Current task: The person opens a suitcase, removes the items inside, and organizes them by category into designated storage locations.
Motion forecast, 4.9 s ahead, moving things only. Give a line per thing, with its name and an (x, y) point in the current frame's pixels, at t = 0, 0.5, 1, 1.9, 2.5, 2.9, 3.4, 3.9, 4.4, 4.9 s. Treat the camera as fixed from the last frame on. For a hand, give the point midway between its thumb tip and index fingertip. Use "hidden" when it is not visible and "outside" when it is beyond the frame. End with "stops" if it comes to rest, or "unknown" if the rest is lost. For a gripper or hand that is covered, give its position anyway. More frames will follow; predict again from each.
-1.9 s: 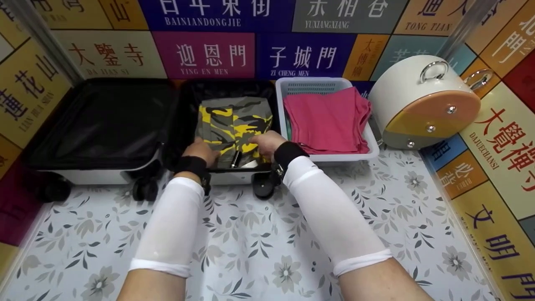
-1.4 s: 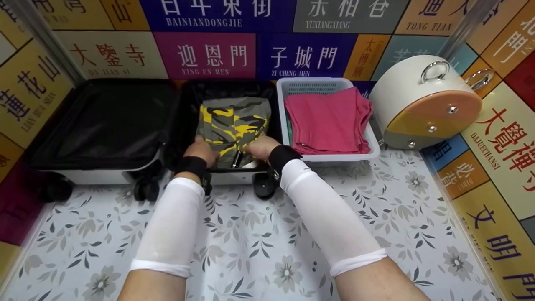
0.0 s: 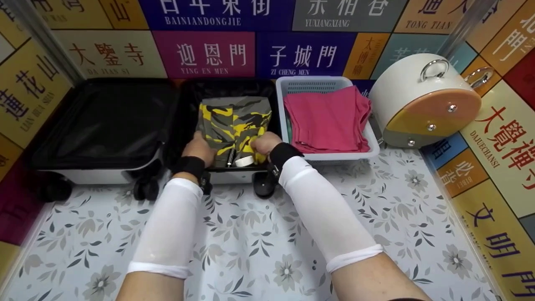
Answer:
gray and yellow camouflage garment: (235, 129) (233, 128) (233, 122) (236, 99) (255, 80) (283, 78) (313, 89) (324, 100) (327, 105) (329, 108)
left hand: (213, 136) (213, 131) (213, 125) (217, 111) (232, 96) (257, 94) (286, 100) (297, 109) (301, 115) (300, 123)
right hand: (261, 144) (266, 135) (264, 126) (268, 111) (289, 97) (316, 95) (345, 102) (356, 110) (360, 116) (363, 121)

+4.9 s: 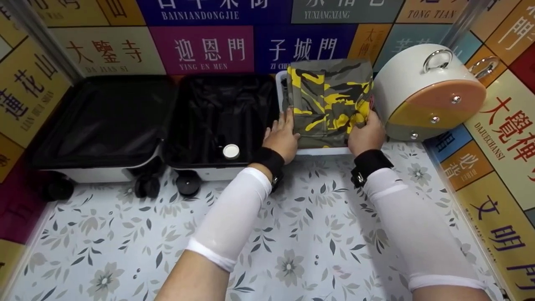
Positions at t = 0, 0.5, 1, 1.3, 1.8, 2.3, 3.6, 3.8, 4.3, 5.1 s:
left hand: (301, 118) (307, 125) (308, 127) unknown
right hand: (364, 114) (361, 114) (348, 120) (346, 123) (346, 123) (360, 116) (436, 77) (433, 83) (431, 88) (420, 93)

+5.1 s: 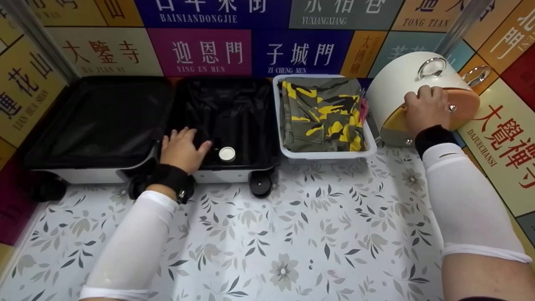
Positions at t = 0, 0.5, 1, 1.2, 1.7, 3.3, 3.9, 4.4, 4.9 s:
orange drawer: (443, 103) (440, 103) (441, 105) (443, 107) (449, 111) stops
small round white jar: (227, 154) (227, 154) (227, 154) (227, 154) (227, 154) hidden (237, 147) (256, 128) (282, 133)
left hand: (208, 132) (208, 132) (208, 132) (208, 131) (210, 131) (244, 149) (243, 144) (263, 123) (290, 125)
right hand: (414, 99) (435, 94) (438, 104) (442, 109) (447, 117) (335, 111) (324, 117) (304, 123) (284, 130)

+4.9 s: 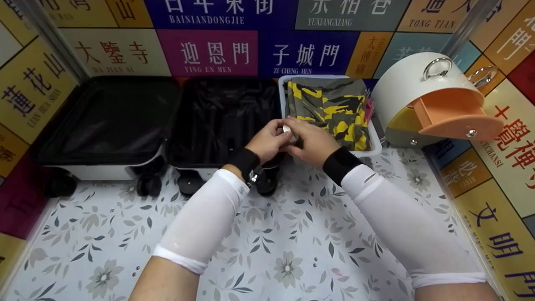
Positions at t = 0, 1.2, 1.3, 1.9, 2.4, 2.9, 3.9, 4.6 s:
small round white jar: (288, 132) (406, 87) (425, 86) (437, 102) (433, 106) (431, 105) (433, 110) (437, 113)
left hand: (296, 124) (245, 116) (236, 117) (224, 123) stops
right hand: (290, 130) (411, 84) (429, 84) (443, 109) (439, 119) (441, 115) (442, 101) (471, 127)

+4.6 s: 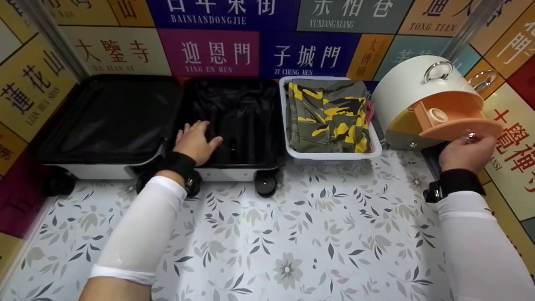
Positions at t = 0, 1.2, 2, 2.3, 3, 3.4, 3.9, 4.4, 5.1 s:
orange drawer: (456, 116) (445, 108) stops
yellow drawer: (405, 125) (405, 125) (405, 125) (405, 125) (426, 125) (426, 125) (427, 125) (427, 125) (436, 133)
right hand: (470, 130) (455, 113) (450, 115) (439, 134) (433, 120) (433, 120) (434, 121) (434, 122) (445, 141)

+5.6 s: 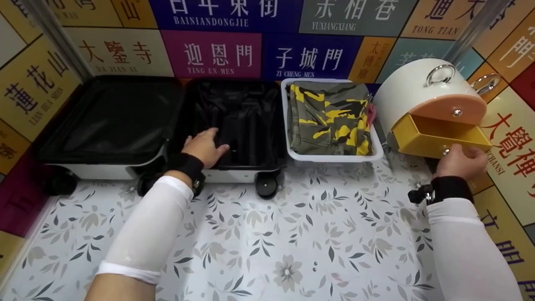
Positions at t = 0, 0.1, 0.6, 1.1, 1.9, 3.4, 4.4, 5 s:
black lipstick tube: hidden hidden hidden hidden (258, 122) (318, 120) (431, 127) (426, 131)
left hand: (228, 133) (233, 135) (250, 154) (238, 155) (252, 129) (266, 124) (228, 126) unknown
right hand: (459, 142) (462, 136) (430, 118) (418, 117) (362, 106) (337, 118) (446, 122) (437, 124)

